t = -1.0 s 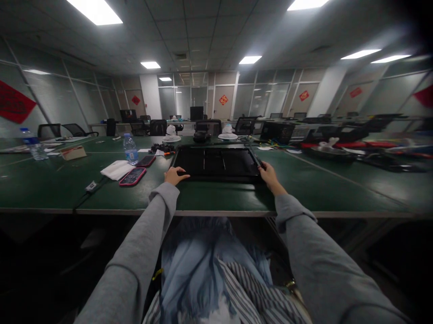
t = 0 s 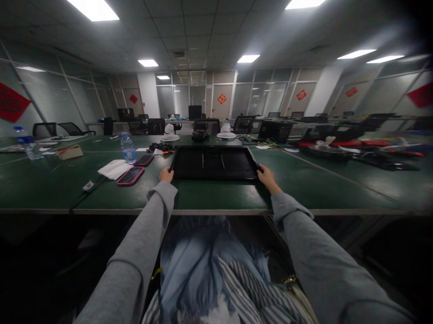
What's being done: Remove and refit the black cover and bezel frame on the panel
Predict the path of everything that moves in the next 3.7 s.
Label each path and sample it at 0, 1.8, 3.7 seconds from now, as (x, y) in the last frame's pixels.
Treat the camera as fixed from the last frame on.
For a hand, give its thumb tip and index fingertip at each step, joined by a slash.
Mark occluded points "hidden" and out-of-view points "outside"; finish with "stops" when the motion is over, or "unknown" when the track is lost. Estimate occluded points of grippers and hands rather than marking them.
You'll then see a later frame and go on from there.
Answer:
black rectangular bezel frame: (214, 163) (213, 163) (303, 145)
black monitor back cover: (214, 164) (213, 164) (320, 165)
right hand: (258, 171)/(259, 165) (249, 167)/(250, 162) (300, 163)/(324, 152)

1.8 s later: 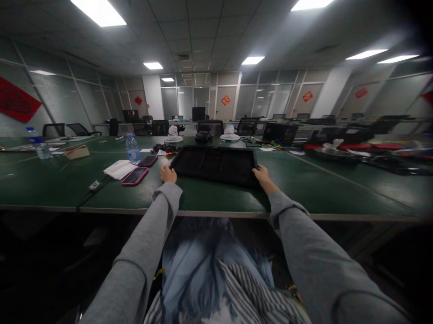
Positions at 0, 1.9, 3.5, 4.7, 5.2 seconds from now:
black rectangular bezel frame: (216, 165) (309, 148) (211, 168) (216, 171) (217, 170)
black monitor back cover: (216, 166) (328, 169) stops
left hand: (173, 170)/(170, 166) (172, 171)/(171, 168) (171, 174)/(170, 169) (182, 171)/(176, 168) (191, 176)/(184, 171)
right hand: (254, 170)/(254, 164) (306, 167)/(331, 156) (254, 173)/(252, 168) (260, 172)/(264, 168) (257, 171)/(260, 169)

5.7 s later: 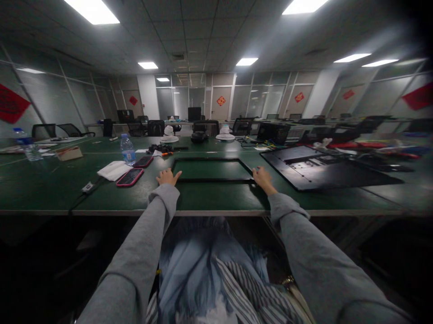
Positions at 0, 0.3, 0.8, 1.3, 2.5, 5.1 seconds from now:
left hand: (180, 172)/(171, 171) (176, 170)/(170, 167) (176, 170)/(168, 166) (175, 170)/(165, 164) (150, 174)/(140, 169) (142, 176)/(129, 174)
right hand: (254, 170)/(258, 168) (252, 170)/(257, 167) (252, 171)/(256, 168) (252, 172)/(256, 169) (250, 174)/(250, 173) (250, 174)/(251, 174)

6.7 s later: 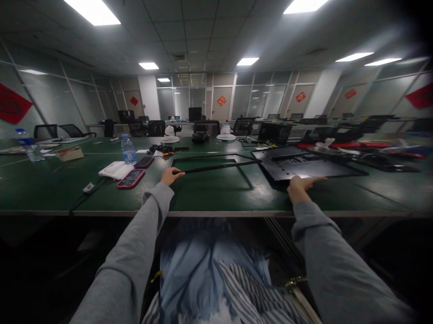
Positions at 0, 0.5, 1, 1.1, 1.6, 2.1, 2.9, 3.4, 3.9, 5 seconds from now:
black rectangular bezel frame: (211, 161) (212, 146) (216, 160) (215, 160) (213, 165) (212, 166) (213, 166) (212, 166) stops
black monitor back cover: (302, 165) (254, 166) (215, 167) (215, 167) (215, 167) (213, 167) (213, 167) (212, 167) stops
left hand: (185, 173)/(181, 173) (182, 167)/(178, 167) (184, 173)/(181, 170) (184, 174)/(180, 170) (181, 182)/(178, 178) (172, 172)/(170, 171) (172, 173)/(172, 171) (170, 170)/(167, 167) (166, 171)/(165, 169) (168, 171)/(165, 170)

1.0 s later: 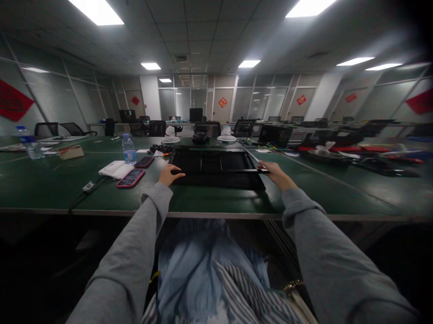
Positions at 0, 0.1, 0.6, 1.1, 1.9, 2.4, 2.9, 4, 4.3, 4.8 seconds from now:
black rectangular bezel frame: (216, 162) (215, 162) (213, 167) (212, 168) (213, 167) (212, 168) (210, 167) (209, 168) (209, 167) (213, 168)
left hand: (184, 174)/(181, 171) (184, 175)/(180, 171) (180, 183)/(177, 179) (172, 173)/(169, 172) (172, 174)/(172, 172) (170, 171)/(167, 168) (166, 172)/(164, 169) (168, 172)/(165, 171) (176, 167)/(171, 163) (204, 175)/(203, 168)

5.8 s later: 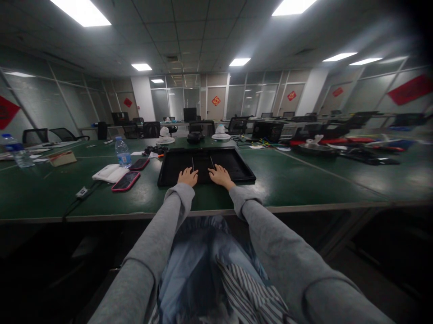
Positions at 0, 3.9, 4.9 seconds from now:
black rectangular bezel frame: (204, 167) (309, 162) (220, 144)
black monitor back cover: (204, 167) (306, 165) (309, 165)
left hand: (197, 175)/(197, 170) (154, 173)/(155, 173) (154, 167)/(149, 167)
right hand: (210, 173)/(210, 167) (322, 183)/(340, 181) (256, 158)/(266, 146)

